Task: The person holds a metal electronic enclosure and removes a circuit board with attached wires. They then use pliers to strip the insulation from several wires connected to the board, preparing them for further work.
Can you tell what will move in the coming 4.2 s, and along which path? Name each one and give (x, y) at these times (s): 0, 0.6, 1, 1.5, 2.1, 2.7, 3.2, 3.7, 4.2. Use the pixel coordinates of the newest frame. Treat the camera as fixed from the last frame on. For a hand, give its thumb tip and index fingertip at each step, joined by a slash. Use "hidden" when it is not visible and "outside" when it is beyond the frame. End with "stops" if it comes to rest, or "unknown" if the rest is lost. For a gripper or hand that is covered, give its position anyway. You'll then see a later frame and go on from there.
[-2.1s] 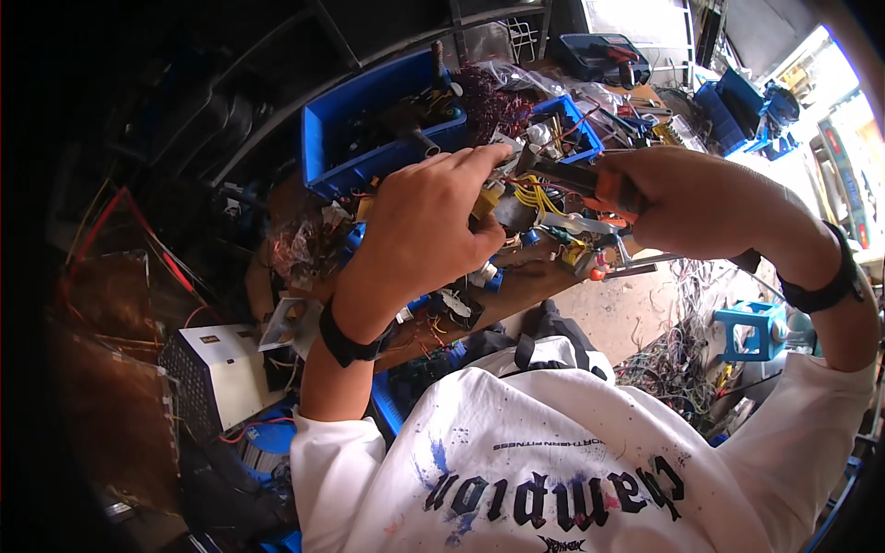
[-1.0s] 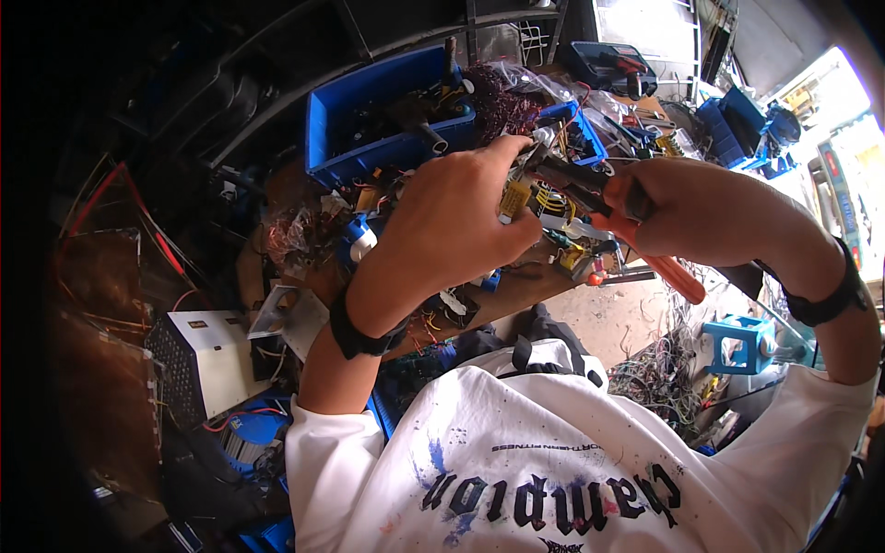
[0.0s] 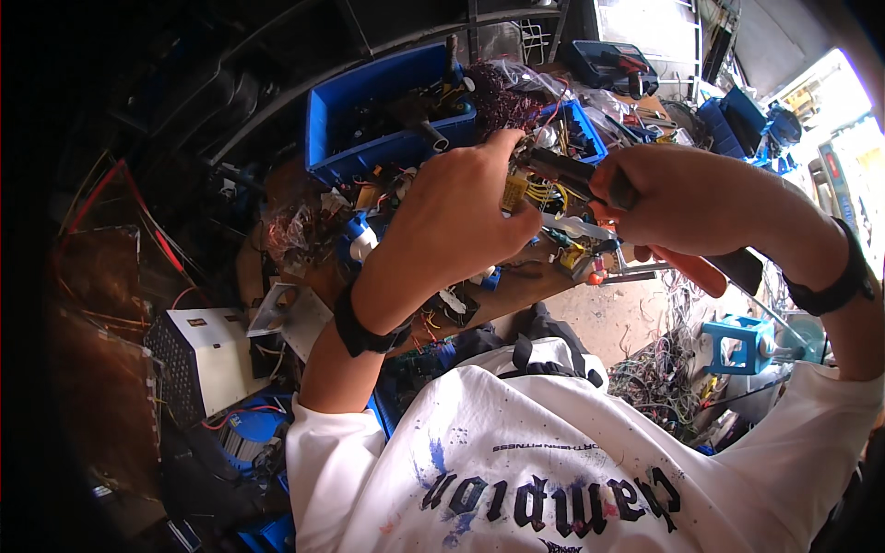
green circuit board with yellow and red wires: (514, 177) (512, 178) (513, 178) (518, 179) (482, 165) (490, 157) (539, 144) (667, 148) (536, 193)
large orange-handled cutting pliers: (599, 188) (593, 185) (596, 195) (607, 201) (683, 212) (748, 334) (753, 344) (750, 211) (721, 184)
left hand: (522, 207)/(509, 140) (517, 204)/(515, 137) (523, 208)/(519, 146) (523, 206)/(537, 137) (493, 196)/(498, 126) (489, 176)/(500, 128) (538, 151)/(539, 112) (675, 167)/(649, 117) (548, 210)/(519, 180)
right hand: (640, 235)/(620, 205) (626, 223)/(610, 208) (627, 223)/(604, 199) (625, 225)/(611, 204) (676, 257)/(669, 220) (747, 333)/(746, 321) (755, 337)/(751, 342) (756, 219)/(749, 212) (733, 191)/(722, 191)

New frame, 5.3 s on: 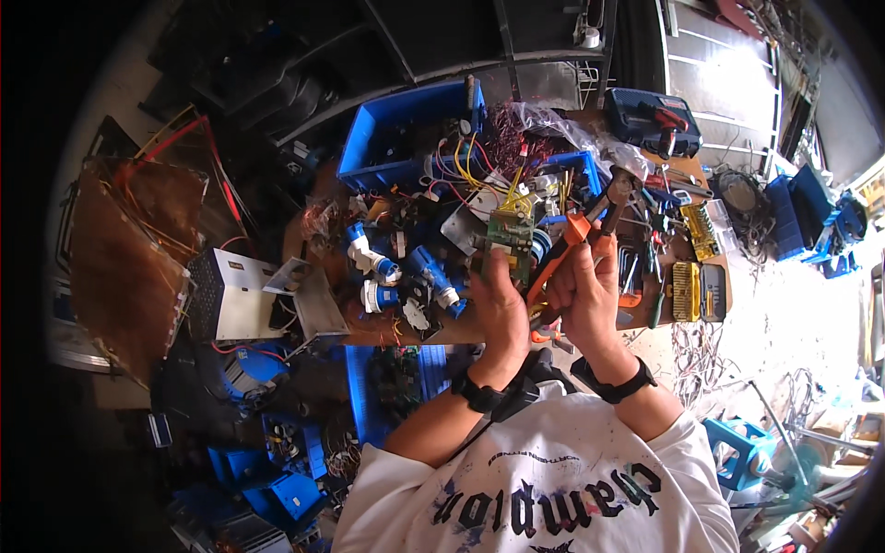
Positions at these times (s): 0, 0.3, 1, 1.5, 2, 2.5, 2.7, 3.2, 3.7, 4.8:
green circuit board with yellow and red wires: (507, 246) (508, 238) (448, 199) (489, 201) (476, 195) (477, 201) (484, 206) (488, 187) (492, 182) (484, 165)
large orange-handled cutting pliers: (588, 232) (592, 237) (579, 232) (617, 244) (676, 228) (656, 167) (644, 162) (641, 177) (644, 192) (606, 211)
left hand: (492, 251)/(512, 250) (499, 244)/(509, 238) (445, 210)/(464, 208) (482, 214)/(480, 192) (489, 218)/(467, 183) (500, 233)/(474, 185) (502, 241)/(484, 193) (495, 218)/(472, 178) (502, 207)/(474, 179) (490, 186)/(479, 172)
right hand: (585, 242)/(580, 248) (583, 250)/(584, 247) (569, 251)/(564, 240) (593, 326)/(574, 215) (658, 320)/(637, 174) (674, 261)/(604, 132) (659, 253)/(590, 129) (658, 254)/(584, 161) (647, 271)/(593, 170) (616, 295)/(592, 186)

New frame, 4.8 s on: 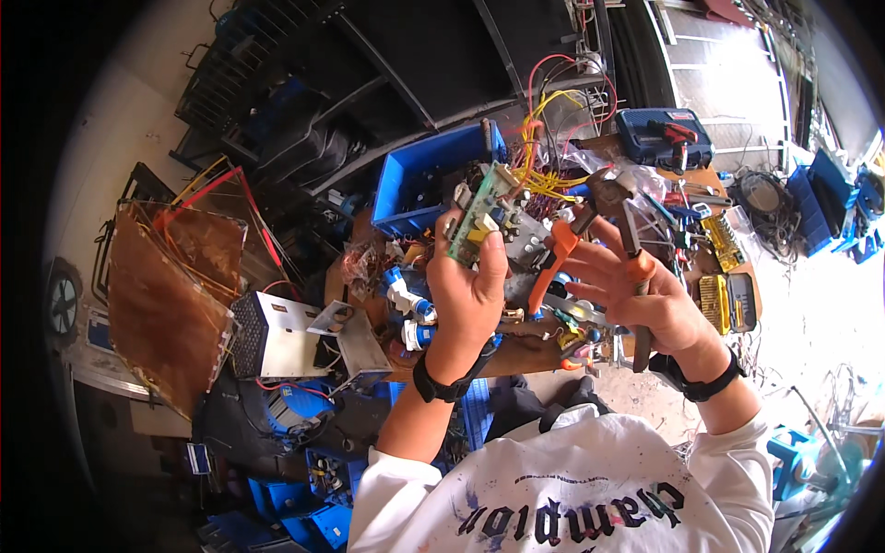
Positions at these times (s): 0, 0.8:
large orange-handled cutting pliers: (600, 242) (556, 267)
left hand: (493, 233)/(484, 221) (485, 239)/(462, 210)
right hand: (615, 317)/(586, 220) (573, 335)/(533, 263)

